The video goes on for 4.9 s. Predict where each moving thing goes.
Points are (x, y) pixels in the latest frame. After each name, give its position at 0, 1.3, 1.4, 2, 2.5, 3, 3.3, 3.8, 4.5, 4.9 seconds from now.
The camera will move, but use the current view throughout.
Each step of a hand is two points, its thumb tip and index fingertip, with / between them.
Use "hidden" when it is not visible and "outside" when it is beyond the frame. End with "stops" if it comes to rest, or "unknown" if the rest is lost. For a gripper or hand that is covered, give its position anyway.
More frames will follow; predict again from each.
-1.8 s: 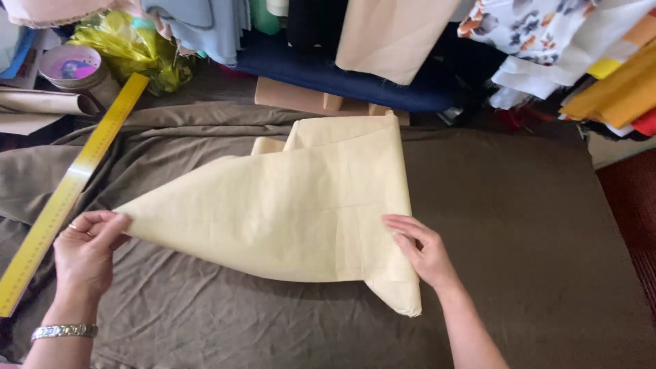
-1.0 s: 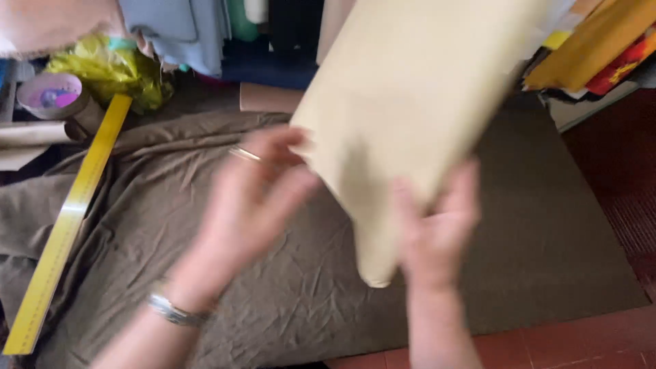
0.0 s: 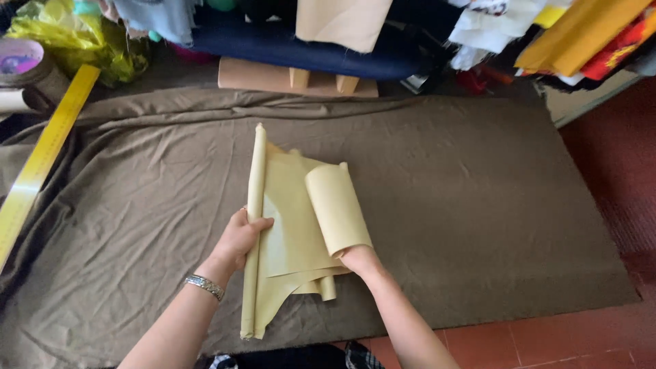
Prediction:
large cream paper pattern piece: (297, 231) (233, 246) (228, 246) (205, 251) (187, 258) (168, 238) (193, 224) (210, 229) (212, 212) (283, 203)
left hand: (275, 218)/(267, 214) (116, 233)/(110, 211) (98, 234)/(91, 213) (38, 260)/(30, 232) (9, 255)/outside (20, 214)/(29, 201) (152, 187)/(148, 154) (188, 190)/(171, 155) (230, 191)/(206, 160) (255, 181)/(238, 149)
right hand: (330, 225)/(330, 207) (282, 262)/(275, 236) (282, 262)/(276, 237) (284, 261)/(276, 236) (281, 261)/(277, 235) (263, 266)/(264, 223) (192, 324)/(200, 208) (218, 269)/(213, 203) (231, 276)/(239, 187) (316, 178)/(317, 174)

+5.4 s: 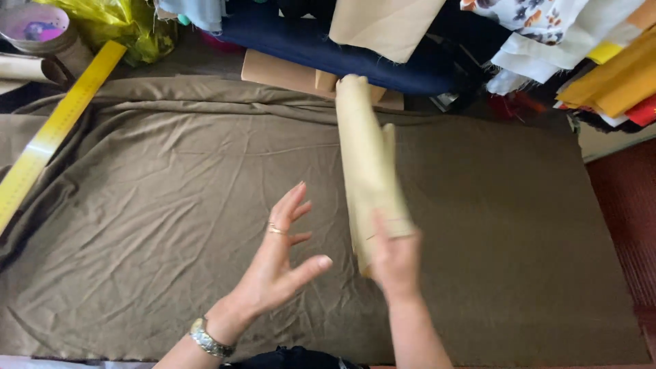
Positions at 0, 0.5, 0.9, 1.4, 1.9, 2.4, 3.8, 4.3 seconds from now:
large cream paper pattern piece: (371, 174) (316, 210) (301, 214) (300, 202) (297, 208) (277, 214) (262, 250) (179, 238)
small tapered cream paper pattern piece: hidden (291, 201) (291, 201) (285, 193) (283, 197) (263, 204) (296, 209) (386, 218)
curled cream paper pattern roll: hidden (270, 203) (270, 201) (248, 217) (244, 220) (232, 219) (226, 231) (143, 211)
left hand: (324, 260)/(302, 191) (274, 262)/(265, 226) (260, 241)/(266, 220) (210, 219)/(212, 207) (211, 246)/(210, 213) (204, 250)/(215, 205) (170, 249)/(184, 213) (115, 248)/(119, 213)
right hand: (376, 220)/(375, 195) (268, 279)/(244, 255) (261, 281)/(246, 259) (270, 264)/(277, 238) (268, 270)/(266, 240) (239, 273)/(251, 238) (335, 209)/(334, 206) (401, 223)/(403, 221)

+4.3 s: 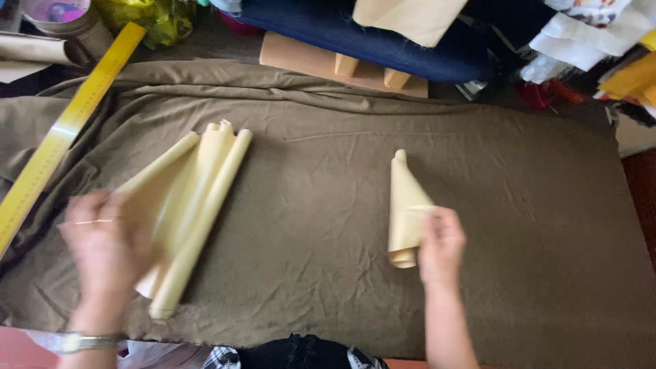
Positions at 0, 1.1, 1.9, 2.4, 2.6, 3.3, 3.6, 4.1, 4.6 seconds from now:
large cream paper pattern piece: (200, 225) (212, 214) stops
small tapered cream paper pattern piece: (407, 210) (330, 219) (312, 191) (235, 182) (270, 199) (310, 235) (308, 254) (312, 232) (359, 233)
curled cream paper pattern roll: (164, 195) (189, 199) stops
left hand: (138, 231)/(142, 197) (314, 248)/(319, 219) (217, 190)/(226, 150) (139, 125)/(142, 121) (213, 164)/(216, 162) (337, 238)/(322, 220) (339, 244)/(326, 240) (258, 214)/(272, 191) (306, 227)/(300, 168)
right hand: (423, 216)/(425, 214) (325, 243)/(342, 223) (375, 227)/(391, 210) (414, 239)/(423, 213) (398, 226)/(411, 201) (350, 205)/(332, 189) (336, 231)/(339, 207) (393, 217)/(387, 212) (401, 238)/(406, 236)

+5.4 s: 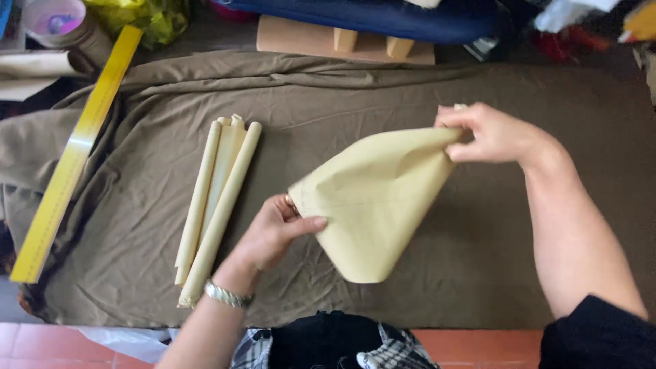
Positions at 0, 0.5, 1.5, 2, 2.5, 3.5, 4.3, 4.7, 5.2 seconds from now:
large cream paper pattern piece: (220, 213) (220, 213) (220, 213) (220, 213) (220, 213) (244, 212) (303, 182) (357, 176) (355, 177)
small tapered cream paper pattern piece: (369, 200) (412, 198) (402, 178) (398, 176) (401, 169) (507, 226) stops
curled cream paper pattern roll: (199, 200) (199, 200) (199, 200) (199, 200) (199, 200) (219, 178) (230, 176) (205, 184) (127, 205)
left hand: (325, 226)/(331, 205) (366, 254)/(357, 215) (370, 249)/(354, 214) (369, 249)/(352, 215) (367, 248)/(351, 209) (230, 211)/(217, 193) (275, 199)/(261, 187) (207, 218)/(191, 191) (319, 211)/(269, 162)
right hand: (453, 153)/(453, 146) (440, 119)/(438, 122) unknown

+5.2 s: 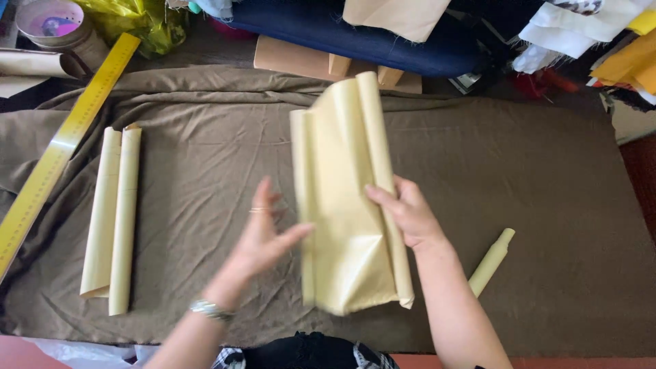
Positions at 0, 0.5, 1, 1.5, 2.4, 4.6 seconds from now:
large cream paper pattern piece: (348, 200) (355, 223) (331, 183) (308, 215) (309, 208) (349, 170)
left hand: (312, 232)/(264, 179) (287, 203)/(289, 198) (244, 203)/(288, 200) (279, 223)/(281, 206) (177, 211)/(168, 178) (129, 223)/(129, 167)
right hand: (361, 187)/(362, 181) (420, 181)/(416, 168) (416, 180)/(400, 180) (349, 231)/(336, 212) (441, 204)/(438, 188) (506, 173)/(507, 165)

